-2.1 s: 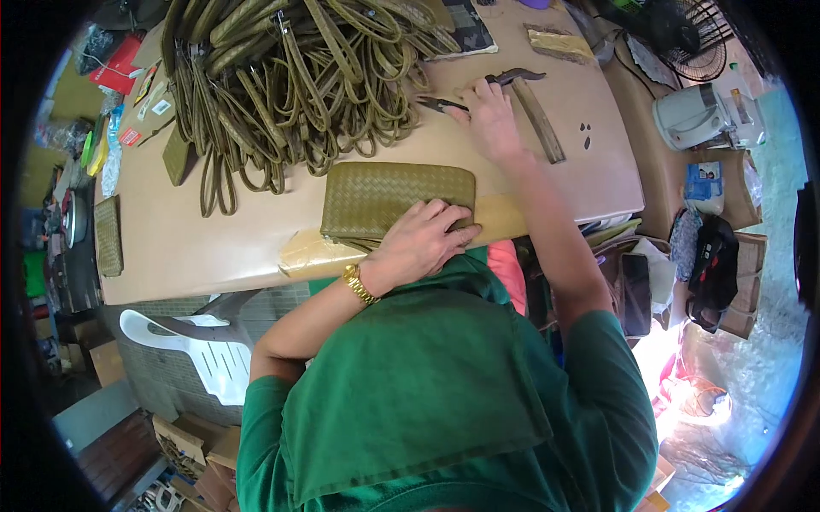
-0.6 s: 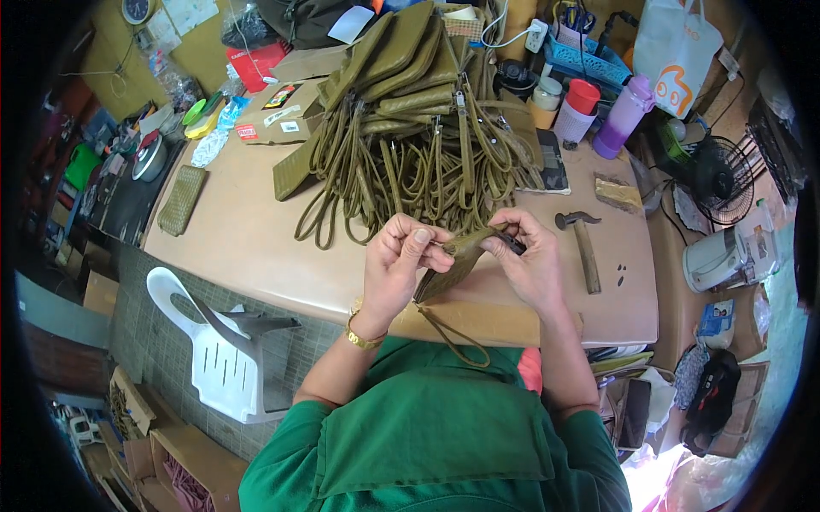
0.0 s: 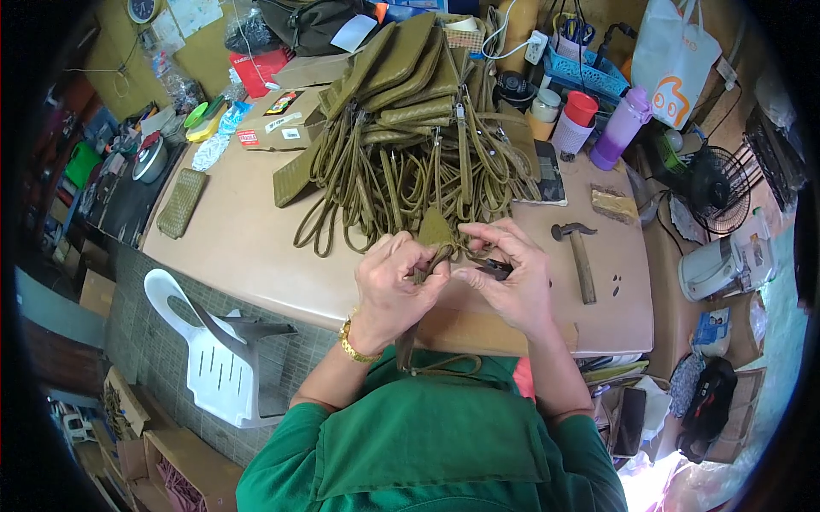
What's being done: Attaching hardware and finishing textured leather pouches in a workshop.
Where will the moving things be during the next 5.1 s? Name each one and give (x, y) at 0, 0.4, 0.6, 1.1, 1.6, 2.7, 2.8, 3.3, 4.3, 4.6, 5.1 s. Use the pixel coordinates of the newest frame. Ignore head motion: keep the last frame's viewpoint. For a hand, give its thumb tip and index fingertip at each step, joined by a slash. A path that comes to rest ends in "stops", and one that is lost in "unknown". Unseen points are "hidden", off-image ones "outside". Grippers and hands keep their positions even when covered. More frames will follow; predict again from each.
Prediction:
olive woven leather wristlet pouch: (433, 243) (441, 247) (460, 249) (470, 259) (465, 258) (484, 256) (487, 266) (462, 291) (474, 283) (449, 302) (454, 292)
black thread snips: (488, 266) (484, 262) (523, 254) (514, 249) (491, 240) (572, 243) (578, 245) (534, 251) (431, 330) (512, 276) (536, 264)
left hand: (440, 261)/(428, 262) (445, 266)/(437, 266) (453, 268)/(448, 258) (453, 256)/(454, 238) (431, 243)/(431, 240) (411, 255)/(424, 242) (394, 269)/(413, 247) (405, 295)/(409, 282) (423, 296)/(428, 275) (390, 284)/(382, 302) (403, 302)/(365, 254)
right hand: (460, 269)/(465, 228) (473, 260)/(474, 250) (485, 253)/(490, 251) (483, 253)/(497, 237) (483, 250)/(496, 223) (527, 241)/(538, 231) (553, 242)/(553, 243) (528, 253)/(522, 253) (439, 326)/(414, 301) (489, 271)/(504, 243) (533, 266)/(548, 255)

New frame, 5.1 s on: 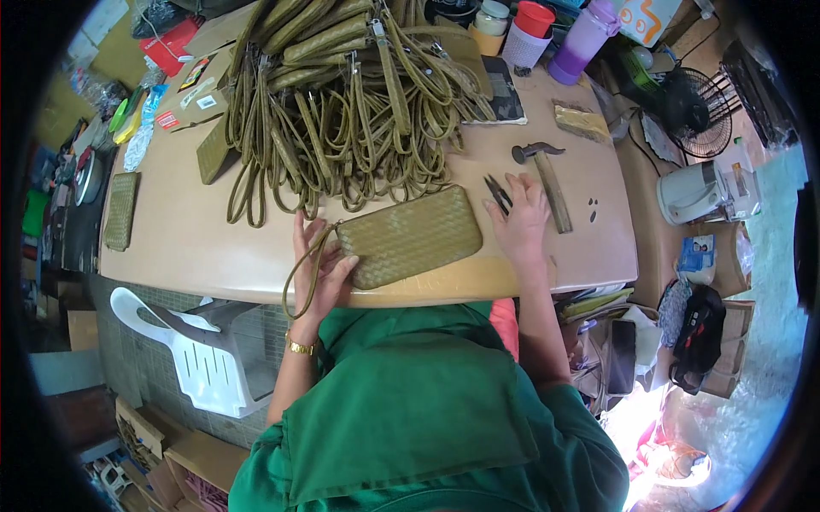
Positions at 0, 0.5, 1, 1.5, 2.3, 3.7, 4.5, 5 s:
olive woven leather wristlet pouch: (410, 237) (412, 253) (417, 265) (437, 263) (401, 251) (430, 286) (432, 283) (430, 277)
black thread snips: (498, 195) (470, 143) stops
wooden-handled hammer: (550, 186) (550, 186) (550, 186) (550, 186) (550, 186) (411, 226) (556, 218) (543, 216)
left hand: (353, 260)/(302, 214) (347, 252)/(342, 233) (334, 241)/(357, 260) (357, 247)/(371, 244) (346, 279)/(334, 235) (407, 317)/(396, 278) (399, 317)/(389, 274) (354, 274)/(354, 262)
right hand: (495, 197)/(511, 182) (472, 228)/(468, 221) (488, 220)/(482, 225) (503, 209)/(500, 212) (490, 260)/(487, 243) (403, 243)/(411, 221) (539, 222)/(548, 217) (530, 199)/(536, 196)

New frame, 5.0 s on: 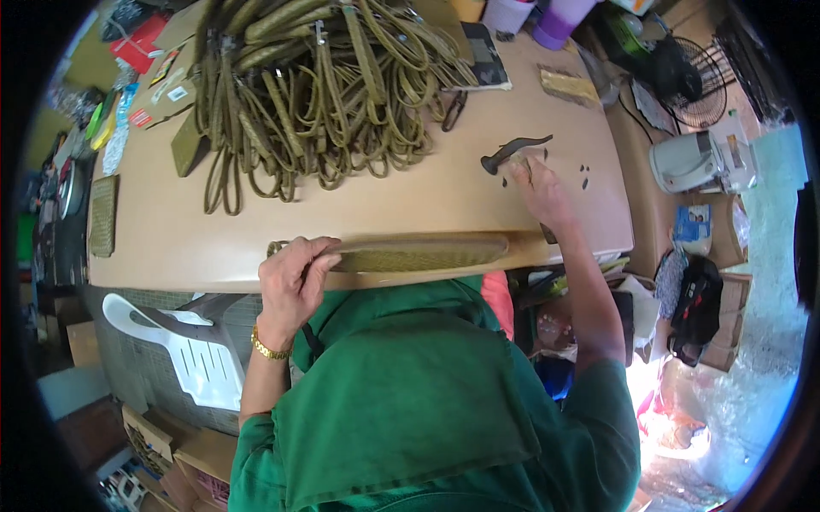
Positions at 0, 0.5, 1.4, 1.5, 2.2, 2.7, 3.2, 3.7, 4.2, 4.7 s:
olive woven leather wristlet pouch: (413, 253) (394, 225) (409, 221) (408, 223) (399, 211) (408, 214) (401, 223) (403, 224) (403, 228) (474, 207)
left hand: (332, 256)/(331, 243) (334, 235)/(326, 225) (350, 208)/(333, 198) (351, 194)/(346, 197) (360, 233)/(364, 214) (369, 259)/(363, 228) (345, 249)/(341, 238) (351, 247)/(351, 238) (341, 242)/(342, 239) (393, 307)/(402, 256)
right hand: (517, 166)/(523, 163) (463, 196)/(464, 194) (466, 196)/(476, 188) (463, 191)/(472, 187) (422, 212)/(432, 187) (413, 229)/(415, 215) (467, 229)/(469, 208) (473, 233)/(476, 210) (467, 233)/(467, 213) (521, 175)/(526, 161)

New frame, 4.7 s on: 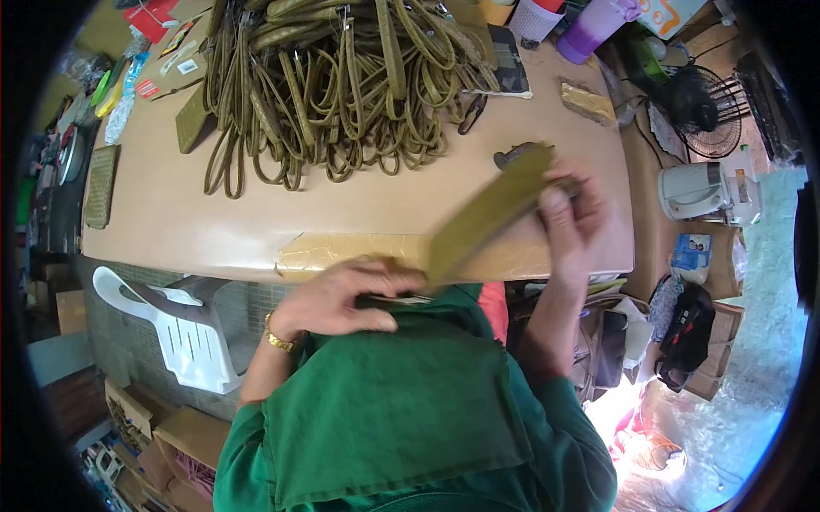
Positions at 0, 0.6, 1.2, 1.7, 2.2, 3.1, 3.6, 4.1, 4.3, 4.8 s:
olive woven leather wristlet pouch: (489, 218) (429, 197) (427, 215) (425, 215) (422, 216) (422, 216) (423, 219) (421, 220) (423, 224) (417, 222)
left hand: (395, 308)/(409, 257) (378, 240)/(379, 210) (376, 238)/(380, 221) (377, 239)/(381, 228) (375, 236)/(378, 226) (376, 238)/(380, 228) (380, 238)/(381, 226) (435, 253)/(430, 247) (395, 246)/(389, 243) (366, 264)/(361, 227)
right hand: (541, 191)/(547, 177) (429, 244)/(424, 212) (392, 236)/(401, 226) (409, 237)/(403, 234) (459, 236)/(453, 230) (452, 244)/(450, 239) (474, 257)/(478, 241) (467, 257)/(478, 242) (468, 258)/(478, 243) (450, 261)/(456, 238)

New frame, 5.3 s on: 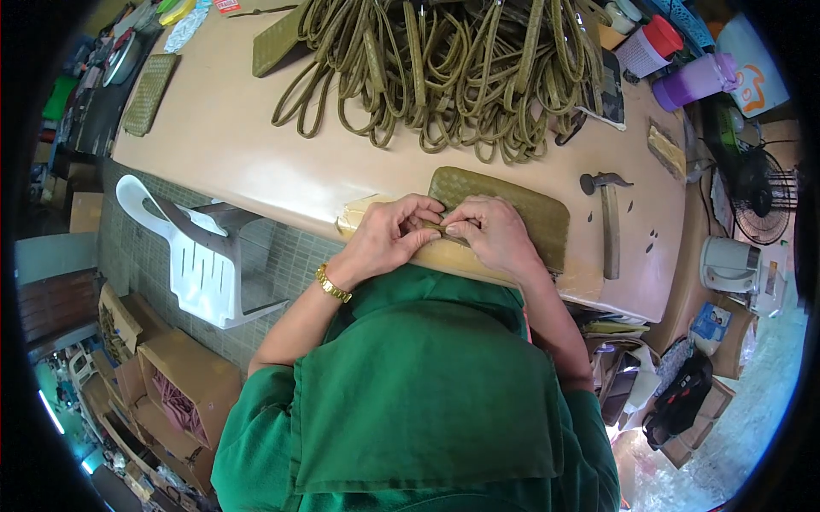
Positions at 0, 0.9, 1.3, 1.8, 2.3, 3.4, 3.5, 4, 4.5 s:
olive woven leather wristlet pouch: (502, 218) (499, 217) (502, 218) (500, 230) (503, 223) (208, 84) (216, 77) (219, 89) (211, 90)
olive woven leather wristlet pouch: (278, 45) (278, 45) (278, 45) (278, 45) (278, 45) (278, 45) (278, 45) (278, 45) (166, 85)
left hand: (436, 234)/(437, 209) (434, 226)/(447, 225) (437, 237)/(450, 223) (427, 210)/(424, 209) (442, 193)/(444, 197) (193, 103)/(174, 100) (233, 97)/(207, 90) (276, 80)/(262, 54) (122, 107)/(142, 92)
right hand: (449, 231)/(451, 225) (504, 269)/(487, 253) (531, 261)/(524, 246) (553, 236)/(556, 230) (545, 242)/(547, 234) (524, 226)/(522, 221) (524, 223)/(523, 219) (531, 223)/(531, 216) (594, 225)/(620, 208)

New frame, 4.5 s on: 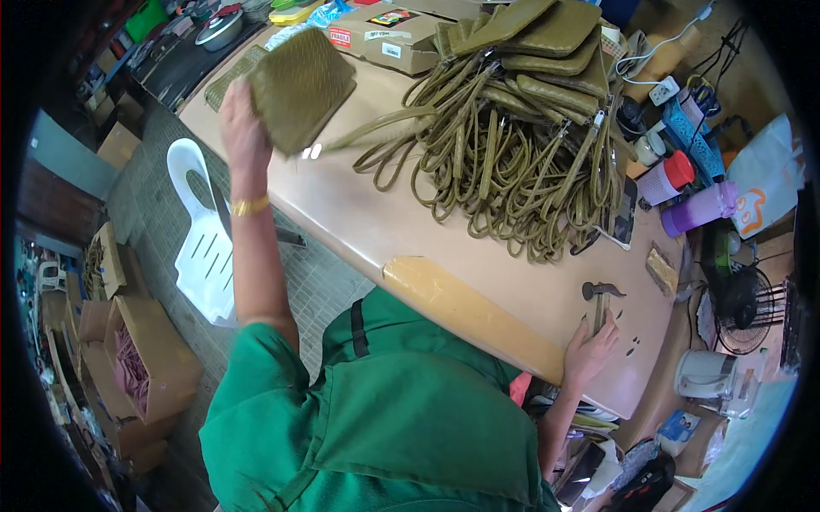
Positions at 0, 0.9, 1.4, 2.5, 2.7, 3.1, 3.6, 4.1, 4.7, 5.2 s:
olive woven leather wristlet pouch: (302, 90) (514, 269) (512, 268) (491, 284) (493, 285) (493, 285) (493, 285) (492, 276) (534, 280) (528, 274)
black thread snips: (586, 242) (586, 242) (586, 242) (593, 246) (604, 274) (588, 345) (553, 339) (597, 328) (617, 291) (604, 283)
wooden-handled hammer: (600, 317) (600, 317) (603, 310) (615, 302) (625, 327) stops
left hand: (239, 79)/(260, 78) (246, 109)/(246, 113) (464, 263)/(473, 250) (538, 328)/(546, 322) (542, 331)/(544, 326) (538, 318)/(536, 313) (537, 317)/(535, 313) (532, 308)/(551, 300) (544, 257)/(560, 227) (535, 232)/(532, 230)
right hand: (586, 323)/(610, 312) (586, 323)/(607, 310) (590, 325)/(609, 312) (583, 256)/(593, 250) (591, 290)/(583, 282) (566, 361)/(564, 344) (536, 345)/(546, 351) (577, 331)/(572, 326) (580, 278)/(595, 271) (571, 276)/(597, 262)

